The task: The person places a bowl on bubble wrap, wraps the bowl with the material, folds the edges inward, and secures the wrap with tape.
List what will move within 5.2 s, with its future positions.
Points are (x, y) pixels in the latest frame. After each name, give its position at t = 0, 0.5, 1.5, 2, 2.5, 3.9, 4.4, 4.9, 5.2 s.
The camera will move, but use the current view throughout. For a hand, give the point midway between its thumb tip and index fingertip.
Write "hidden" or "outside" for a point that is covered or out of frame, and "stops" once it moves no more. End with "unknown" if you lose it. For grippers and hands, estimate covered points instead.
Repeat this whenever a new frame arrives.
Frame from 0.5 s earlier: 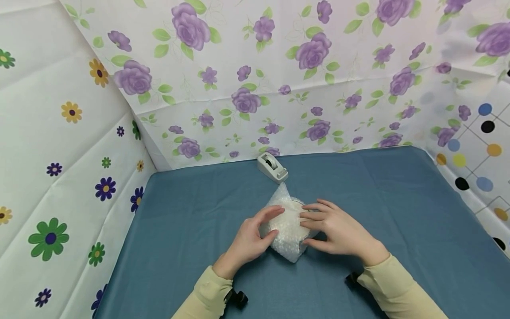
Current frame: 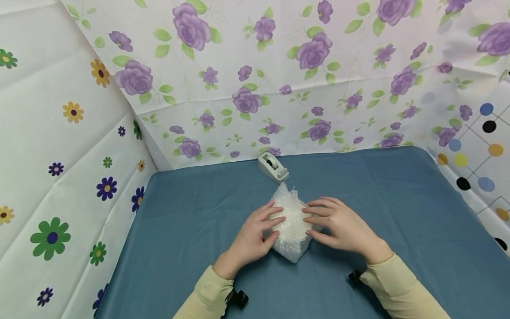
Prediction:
left hand: (279, 224) (283, 228) (287, 237) stops
right hand: (300, 226) (302, 223) (303, 220) (300, 197) (282, 171) stops

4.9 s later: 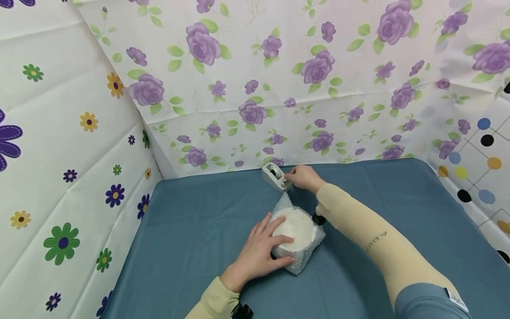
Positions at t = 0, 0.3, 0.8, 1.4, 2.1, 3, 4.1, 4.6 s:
right hand: (284, 180) (282, 179) (284, 175) (286, 175) (290, 175) (295, 179) (293, 190) (298, 186)

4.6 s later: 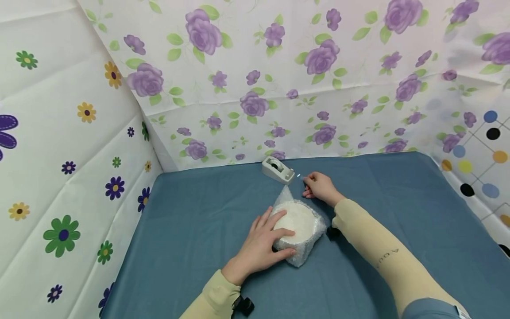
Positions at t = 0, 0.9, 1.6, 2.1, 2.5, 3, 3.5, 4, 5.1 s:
clear tape strip: (300, 176) (305, 186) (297, 217) (297, 219) stops
left hand: (291, 241) (288, 230) (287, 228) (292, 234) stops
right hand: (300, 180) (306, 189) (301, 217) (301, 220) (300, 221) (298, 222) (296, 219) (299, 216) (304, 214)

